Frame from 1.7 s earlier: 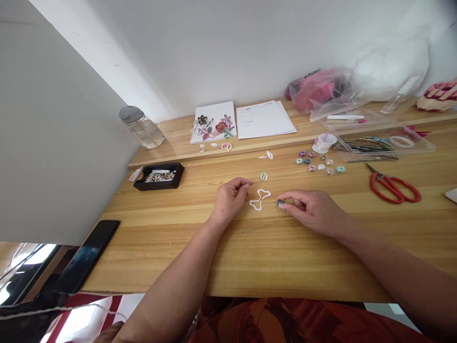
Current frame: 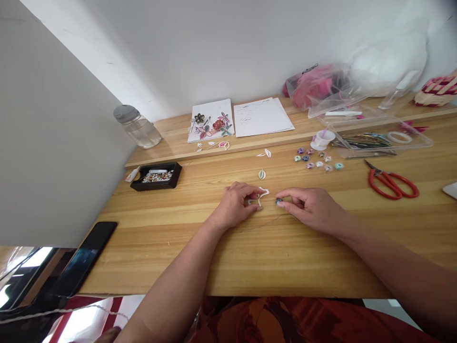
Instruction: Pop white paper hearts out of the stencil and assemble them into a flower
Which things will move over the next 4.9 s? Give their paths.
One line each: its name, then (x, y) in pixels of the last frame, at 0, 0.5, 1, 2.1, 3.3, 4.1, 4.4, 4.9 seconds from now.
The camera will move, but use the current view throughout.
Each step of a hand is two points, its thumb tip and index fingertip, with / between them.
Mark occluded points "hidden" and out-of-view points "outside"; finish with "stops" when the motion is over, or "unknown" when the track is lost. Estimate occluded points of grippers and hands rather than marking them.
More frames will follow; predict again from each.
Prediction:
blue thread bobbin: (278, 201) (279, 201) (280, 196) (308, 170) (286, 194) stops
slim white paper petal: (268, 152) (268, 152) (268, 152) (294, 185) (274, 204) stops
left hand: (261, 206)/(265, 192) (259, 192)/(260, 188) (242, 180)/(245, 177) (276, 190)/(288, 195) (261, 201)/(262, 199) (270, 203)/(269, 203) stops
right hand: (280, 203)/(276, 199) (281, 203)/(276, 199) (282, 200)/(276, 197) (311, 175)/(304, 167) (288, 196)/(284, 194) (286, 199)/(283, 199) stops

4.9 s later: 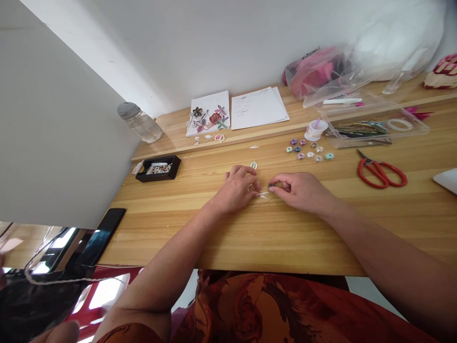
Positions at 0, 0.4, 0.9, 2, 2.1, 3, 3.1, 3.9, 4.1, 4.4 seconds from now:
left hand: (258, 192)/(258, 190) (258, 194)/(257, 194) (259, 196)/(259, 194) (259, 190)/(259, 191) (259, 189)/(259, 190) (254, 195)/(265, 194) (255, 198)/(264, 195) (254, 207)/(265, 197) (254, 205)/(263, 197) (253, 199)/(263, 194)

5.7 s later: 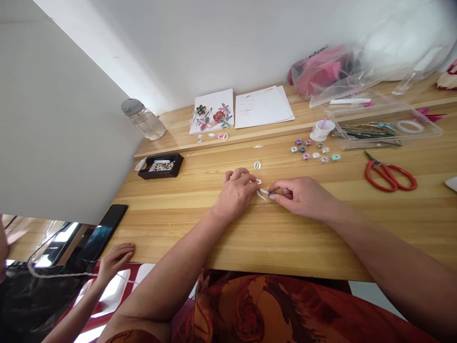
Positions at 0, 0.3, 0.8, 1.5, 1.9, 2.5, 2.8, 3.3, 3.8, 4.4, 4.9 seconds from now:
white paper heart outline: (258, 182) (258, 182) (258, 182) (258, 182) (258, 182) (258, 182) (258, 182) (258, 182) (251, 180) (243, 178) (242, 179)
left hand: (257, 187)/(262, 187) (257, 190)/(262, 187) (261, 191)/(264, 190) (232, 172)/(236, 171) (235, 173)/(239, 172) (238, 177)/(246, 175) (240, 179)/(248, 176) (241, 177)/(250, 176) (241, 178)/(250, 172) (233, 175)/(240, 173) (234, 174)/(240, 173)

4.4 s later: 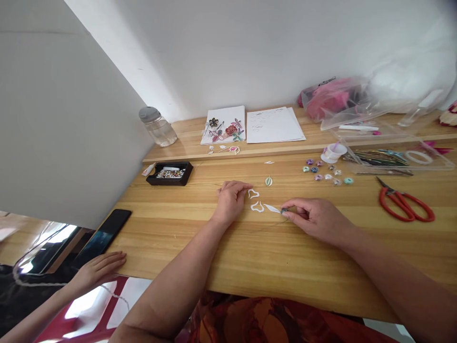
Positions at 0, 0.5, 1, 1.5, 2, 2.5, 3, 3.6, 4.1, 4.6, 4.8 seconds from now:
slim white paper petal: (272, 209) (272, 209) (272, 209) (272, 209) (272, 209) (272, 209) (274, 209) (285, 173) stops
left hand: (244, 190)/(252, 188) (246, 189)/(252, 188) (245, 188)/(250, 186) (243, 187)/(249, 184) (243, 187)/(248, 184) (256, 195)/(259, 194) (272, 207)/(270, 205) (281, 163)/(282, 165) (263, 182)/(270, 179) (271, 178)/(265, 178) (273, 176)/(266, 174)

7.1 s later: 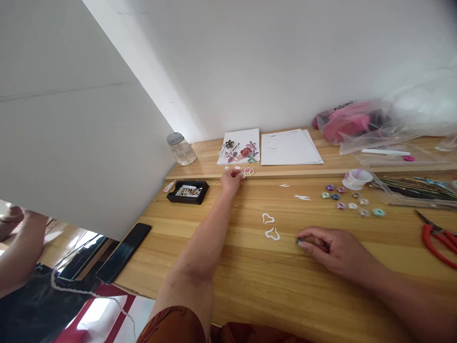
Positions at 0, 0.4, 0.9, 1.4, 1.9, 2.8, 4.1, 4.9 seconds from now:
blue thread bobbin: (299, 240) (299, 240) (299, 239) (301, 239) (300, 241) (322, 219) stops
white paper heart outline: (272, 234) (272, 234) (272, 234) (274, 239) (259, 322) (272, 228) (270, 210) (273, 216)
left hand: (242, 174)/(241, 172) (239, 179)/(239, 180) (260, 222)/(264, 220) (265, 251)/(276, 243) outside/(262, 328) (276, 236)/(272, 231) (265, 209)/(269, 209) (268, 211)/(273, 213)
right hand: (301, 243)/(299, 242) (301, 243)/(299, 241) (301, 243)/(299, 241) (301, 243)/(299, 241) (300, 245)/(300, 239) (320, 223)/(320, 218) (328, 224)/(323, 218) (342, 216)/(336, 206)

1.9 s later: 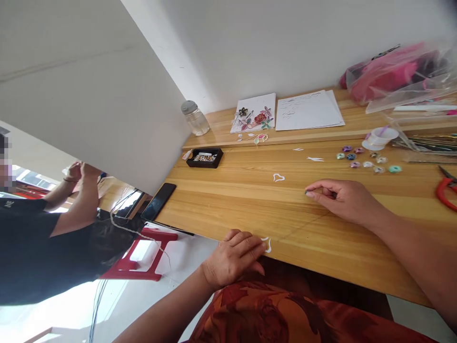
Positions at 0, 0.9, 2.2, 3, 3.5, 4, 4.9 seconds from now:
blue thread bobbin: (308, 192) (333, 175) (334, 176) (334, 174) hidden hidden hidden
white paper heart outline: (266, 245) (283, 179) (282, 168) (284, 172) (287, 177) (292, 168) (299, 171)
left hand: (264, 270)/(269, 246) (286, 183)/(282, 181) (277, 166)/(281, 166) (280, 167)/(284, 169) (284, 170)/(289, 172) (289, 170)/(285, 176) (281, 180)/(284, 183)
right hand: (307, 193)/(308, 192) (330, 179)/(331, 176) (338, 179)/(334, 175) (353, 168)/(349, 160) (287, 174)/(294, 182) (289, 170)/(295, 175) (301, 163)/(304, 170)

